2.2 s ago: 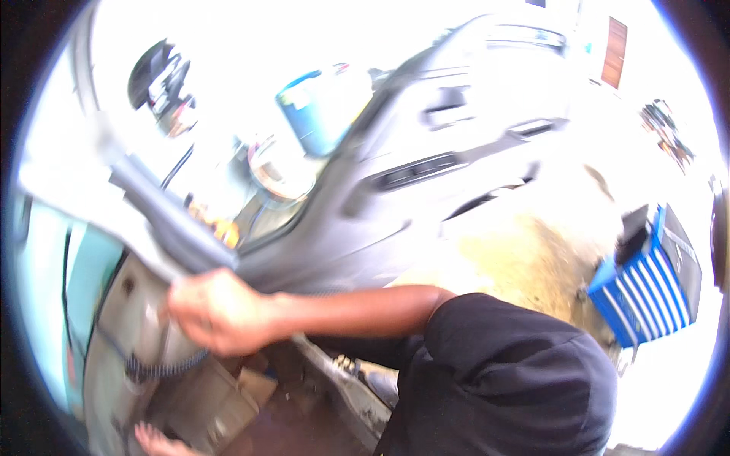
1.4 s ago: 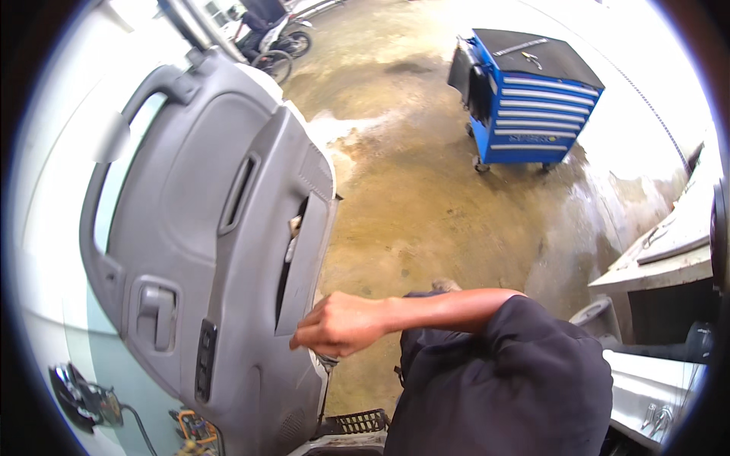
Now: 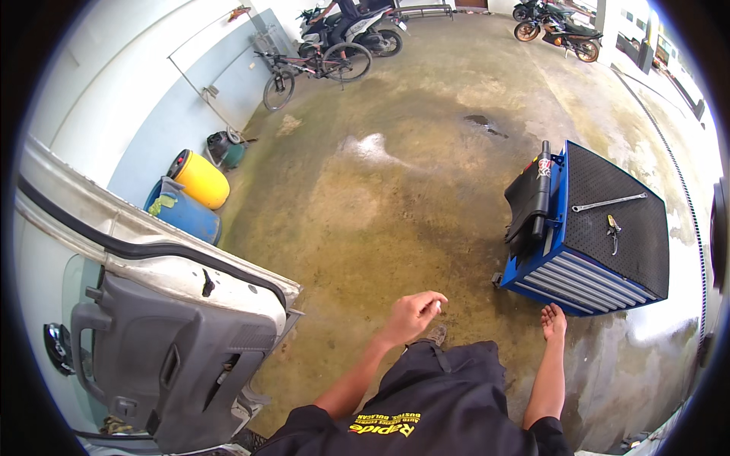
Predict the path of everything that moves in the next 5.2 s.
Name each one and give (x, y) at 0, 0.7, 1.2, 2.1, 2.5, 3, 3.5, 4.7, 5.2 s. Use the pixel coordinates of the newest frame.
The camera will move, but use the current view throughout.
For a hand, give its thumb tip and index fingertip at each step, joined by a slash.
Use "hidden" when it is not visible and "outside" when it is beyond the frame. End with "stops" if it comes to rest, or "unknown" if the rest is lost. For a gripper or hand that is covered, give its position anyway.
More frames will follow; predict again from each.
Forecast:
blue-handled cutting pliers: hidden hidden hidden hidden (551, 311) (545, 329) (553, 328) (441, 342) (278, 422)
tool cart drawer of wrenches: (582, 285) (594, 286) (596, 295) (585, 286) hidden hidden hidden hidden hidden
tool cart drawer of pliers and hex keys: (573, 291) (573, 291) (574, 297) (575, 308) (576, 331) (570, 341) (574, 336) hidden hidden
roll of tan tape: hidden hidden hidden (634, 284) (634, 284) (634, 284) (615, 299) hidden hidden
left hand: (439, 305)/(443, 301) (518, 324)/(518, 323) (542, 327)/(541, 325) (536, 329)/(535, 328) (522, 340)/(522, 333) (510, 364)/(513, 352) (512, 357)/(529, 334) (407, 376)/(411, 350) (281, 455)/(276, 444)
right hand: (555, 303)/(550, 302) (569, 273)/(566, 267) (568, 288)/(561, 290) (563, 304)/(551, 315) (555, 344)/(555, 360) (538, 342)/(539, 351) (551, 340)/(552, 344) (474, 398)/(459, 393) (303, 445)/(293, 445)

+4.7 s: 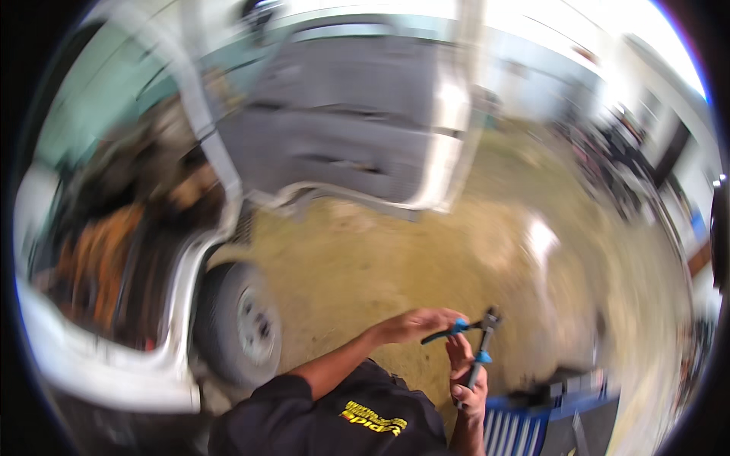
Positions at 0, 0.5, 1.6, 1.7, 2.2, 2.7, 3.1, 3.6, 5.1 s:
blue-handled cutting pliers: (473, 339) (322, 229) (148, 168) (147, 167) (152, 170) (148, 173) (145, 172) stops
left hand: (445, 321)/(461, 316) (299, 238)/(306, 232) (147, 170)/(153, 175) (145, 169)/(150, 176) (141, 158)/(140, 158) stops
right hand: (448, 385)/(444, 372) (310, 258)/(307, 249) (150, 181)/(149, 177) (148, 178)/(147, 175) (155, 182)/(152, 180) (149, 186)/(146, 182) (146, 187)/(144, 182) (144, 189)/(142, 185) (136, 176)/(139, 184)

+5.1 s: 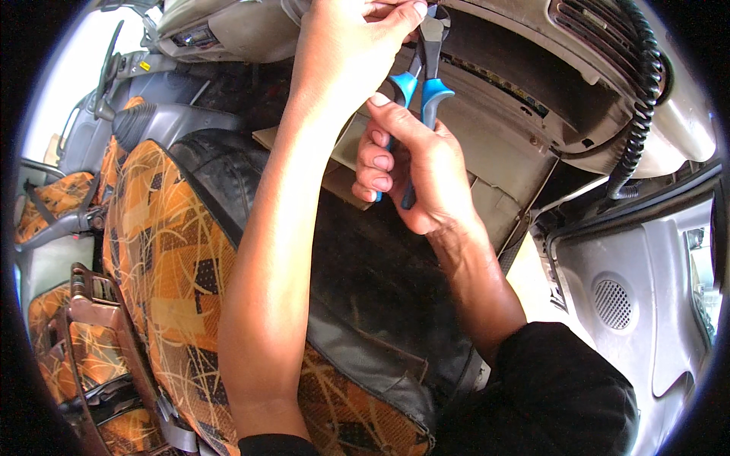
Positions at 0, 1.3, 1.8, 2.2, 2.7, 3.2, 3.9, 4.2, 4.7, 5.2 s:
blue-handled cutting pliers: (422, 89) (442, 89) (420, 86) (471, 92) (461, 97) (464, 111) (408, 52) (331, 4) (464, 218) (469, 221)
thin tie wire: hidden hidden hidden (445, 10) (439, 14) (441, 5) (454, 31) (460, 43) (468, 63) (386, 48)
left hand: (419, 5)/(417, 10) outside outside outside (420, 0)/outside (407, 10)/outside (413, 2)/outside outside (396, 8)/outside (293, 21)/(303, 22)
right hand: (376, 95)/(380, 138) (429, 106)/(421, 136) (396, 93)/(373, 113) (464, 125)/(479, 138) (451, 124)/(458, 135) (479, 91)/(412, 129) outside outside (455, 226)/(409, 250) (464, 280)/(466, 265)

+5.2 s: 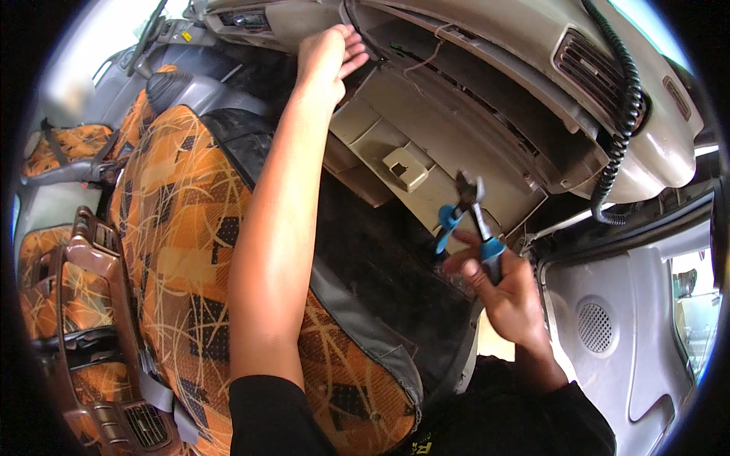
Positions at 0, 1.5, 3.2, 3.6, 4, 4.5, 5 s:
blue-handled cutting pliers: (471, 222) (620, 193) (610, 204) (625, 200) (611, 205) (631, 199) (623, 194)
beige glove box assembly with lid: (443, 135) (472, 158) (435, 155) (477, 137) (470, 140) (482, 144) (470, 143)
left hand: (346, 27)/(353, 30) (431, 27)/(443, 45) (336, 53)/(355, 61) (411, 36)/(396, 43) (406, 44)/(383, 43) (406, 48)/(404, 52) (384, 16)/(375, 31)
right hand: (461, 271)/(463, 261) (573, 185)/(608, 168) (567, 193)/(604, 181) (572, 184)/(610, 176) (580, 169)/(603, 167) (593, 176)/(616, 166) (586, 177)/(607, 165)

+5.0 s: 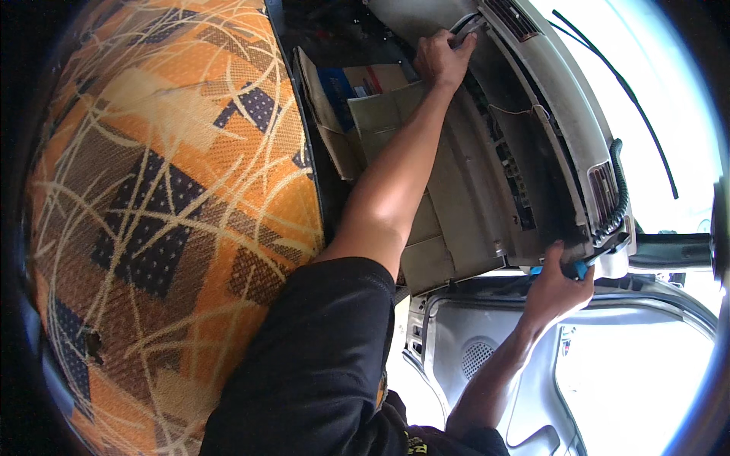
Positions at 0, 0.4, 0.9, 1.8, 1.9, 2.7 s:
blue-handled cutting pliers: (578, 266) (566, 284) (597, 314) hidden hidden hidden
beige glove box assembly with lid: (479, 177) (473, 186) (502, 176) (572, 124) (574, 118) outside
left hand: (473, 41)/(450, 41) (448, 26)/(429, 45) outside unknown
right hand: (559, 245)/(573, 245) (550, 261)/(562, 260) (588, 278)/(592, 279) unknown

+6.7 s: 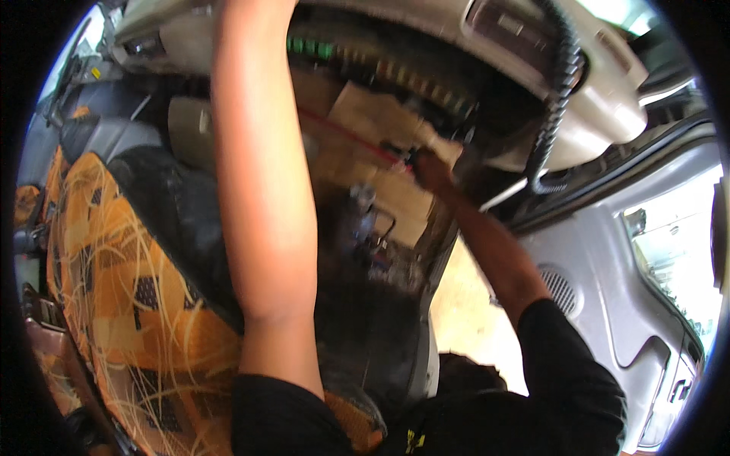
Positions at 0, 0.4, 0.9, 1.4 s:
blue-handled cutting pliers: (408, 157) (435, 107) outside outside
right hand: (417, 168)/(417, 159) (441, 155)/(457, 130) outside (525, 0)/(515, 1)

